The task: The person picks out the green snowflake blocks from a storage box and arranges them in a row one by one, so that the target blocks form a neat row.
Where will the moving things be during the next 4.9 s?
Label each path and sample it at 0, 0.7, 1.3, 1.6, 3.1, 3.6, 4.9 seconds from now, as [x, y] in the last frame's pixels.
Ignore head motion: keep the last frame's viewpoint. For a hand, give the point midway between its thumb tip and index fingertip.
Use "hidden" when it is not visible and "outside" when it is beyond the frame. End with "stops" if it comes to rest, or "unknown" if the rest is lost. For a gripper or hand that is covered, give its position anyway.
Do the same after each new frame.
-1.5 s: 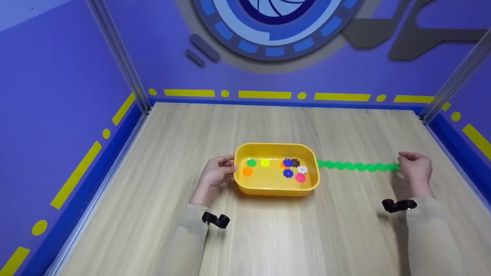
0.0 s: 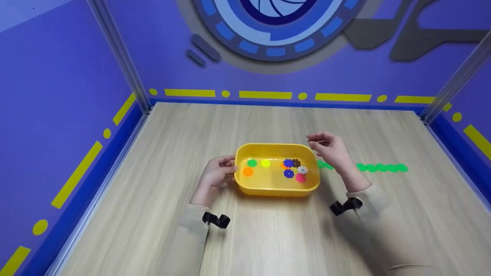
green snowflake block: [252, 163] [252, 163] [252, 163] [252, 165] [246, 181] [248, 182] [323, 155]
right hand: [311, 143] [271, 154] [256, 164] [257, 169] [250, 182] [252, 182] [327, 156]

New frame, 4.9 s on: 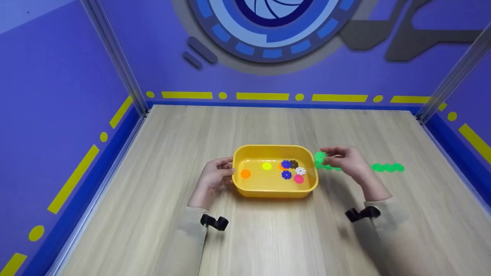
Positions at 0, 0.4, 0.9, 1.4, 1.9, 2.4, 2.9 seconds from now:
green snowflake block: [320, 156] [356, 154] [383, 155] [397, 158] [407, 161] [410, 165] [409, 166]
right hand: [324, 157] [361, 154] [386, 156] [400, 159] [411, 164] [416, 169] [417, 168]

